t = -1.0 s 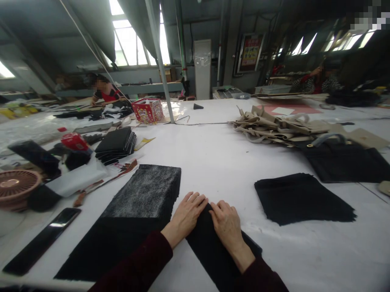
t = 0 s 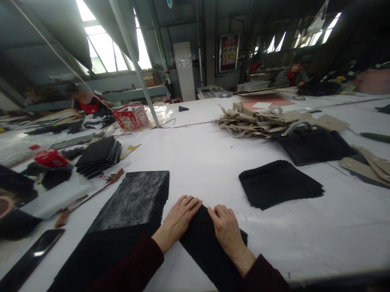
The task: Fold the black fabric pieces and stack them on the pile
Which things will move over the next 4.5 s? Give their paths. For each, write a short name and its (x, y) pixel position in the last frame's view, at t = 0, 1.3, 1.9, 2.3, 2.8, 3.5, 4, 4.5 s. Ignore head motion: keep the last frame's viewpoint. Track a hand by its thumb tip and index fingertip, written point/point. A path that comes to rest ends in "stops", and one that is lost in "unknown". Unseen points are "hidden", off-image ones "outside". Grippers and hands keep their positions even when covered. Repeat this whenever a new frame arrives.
black fabric piece: (208, 243) (205, 241) (206, 243) (207, 246) (208, 249) (210, 251) (205, 243) (210, 232)
left hand: (191, 214)/(203, 203) (204, 221)/(219, 215) (208, 226)/(225, 219) (211, 229)/(232, 224) (214, 233)/(239, 229) (215, 234)/(241, 230) (186, 213)/(203, 206) (202, 215)/(204, 216)
right hand: (214, 215)/(208, 210) (233, 229)/(225, 223) (241, 238)/(233, 229) (244, 242)/(236, 231) (248, 245)/(240, 232) (263, 251)/(253, 236) (248, 247)/(241, 232) (245, 242)/(242, 237)

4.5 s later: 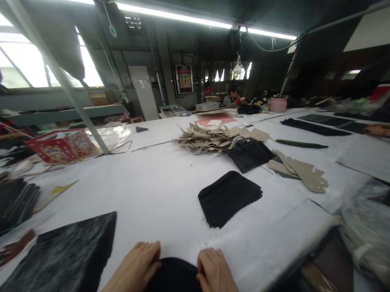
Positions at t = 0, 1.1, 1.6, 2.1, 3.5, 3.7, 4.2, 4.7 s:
black fabric piece: (174, 277) (225, 198) (209, 202) stops
left hand: (155, 263)/(158, 263) (207, 191)/(205, 189) (178, 222)/(175, 211) outside outside outside outside unknown
right hand: (205, 277)/(201, 273) (232, 177)/(227, 174) unknown

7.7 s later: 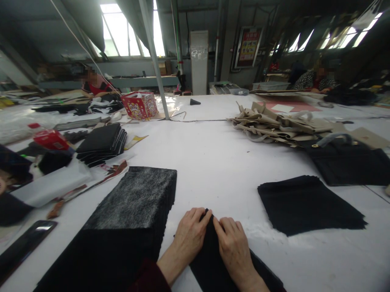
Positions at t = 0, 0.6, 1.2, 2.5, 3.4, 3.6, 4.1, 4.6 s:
black fabric piece: (216, 261) (221, 283) outside outside outside outside outside outside
left hand: (203, 222)/(212, 212) (201, 223)/(211, 213) (201, 227)/(216, 216) (216, 243)/(235, 235) (228, 257)/(252, 253) (231, 260)/(260, 259) (231, 264)/(270, 270) (224, 259)/(258, 257)
right hand: (221, 229)/(213, 219) (217, 222)/(210, 215) (230, 237)/(222, 227) (255, 266)/(245, 251) (271, 287)/(263, 270) (276, 291)/(267, 272) outside/(278, 289) outside/(273, 276)

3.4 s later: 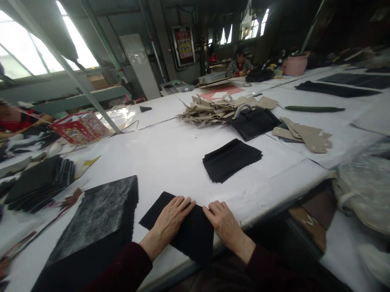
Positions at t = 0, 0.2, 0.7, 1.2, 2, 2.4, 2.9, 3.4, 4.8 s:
black fabric piece: (188, 227) (188, 228) (189, 229) (190, 228) (202, 204) (231, 163) (225, 162) (216, 161) (216, 161)
black fabric piece: (82, 269) (82, 269) (82, 269) (82, 269) (82, 269) (82, 269) (82, 269) (60, 291) hidden
left hand: (181, 214)/(197, 203) (183, 214)/(202, 203) (184, 217)/(206, 206) (180, 216)/(200, 204) (187, 197)/(190, 198) (212, 154)/(213, 156) (166, 189)/(165, 188) (104, 248)/(110, 247) unknown
right hand: (209, 215)/(203, 209) (211, 216)/(205, 209) (217, 220)/(211, 214) (210, 219)/(205, 208) (227, 198)/(218, 188) (239, 144)/(234, 142) unknown

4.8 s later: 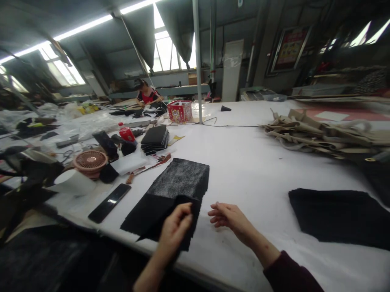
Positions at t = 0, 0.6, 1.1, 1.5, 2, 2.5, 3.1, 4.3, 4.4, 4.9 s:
black fabric piece: hidden (247, 251) (234, 236) (231, 230) (231, 230) (234, 236) (242, 247) (257, 257) (259, 259) (265, 264)
right hand: (215, 202)/(209, 210) (239, 212)/(237, 211) (236, 214)/(228, 206) (235, 214)/(227, 206) (235, 215)/(227, 206) (233, 212)/(226, 205) (245, 222)/(237, 214) (268, 243)/(259, 233) (269, 244)/(260, 233) (280, 254)/(270, 241)

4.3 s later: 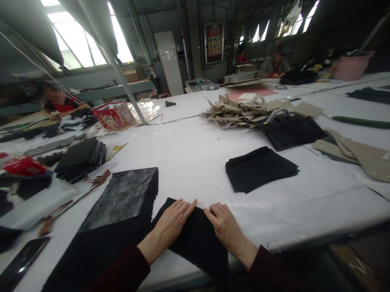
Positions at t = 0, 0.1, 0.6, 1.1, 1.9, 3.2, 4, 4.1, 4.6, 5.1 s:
black fabric piece: (195, 237) (196, 239) (199, 239) (203, 239) (201, 239) (229, 215) (255, 171) stops
left hand: (182, 216)/(198, 204) (183, 217)/(200, 205) (192, 219)/(206, 209) (195, 223)/(214, 210) (195, 223)/(217, 212) (214, 211)/(214, 211) (234, 167)/(228, 161) (236, 168)/(230, 160) (234, 167)/(232, 163) (233, 165)/(236, 164)
right hand: (211, 216)/(203, 211) (212, 216)/(205, 211) (220, 220)/(212, 214) (224, 224)/(217, 216) (236, 227)/(228, 221) (251, 223)/(246, 218) (264, 155)/(261, 155) (266, 155)/(262, 156) (263, 155)/(259, 155) (268, 157)/(259, 154)

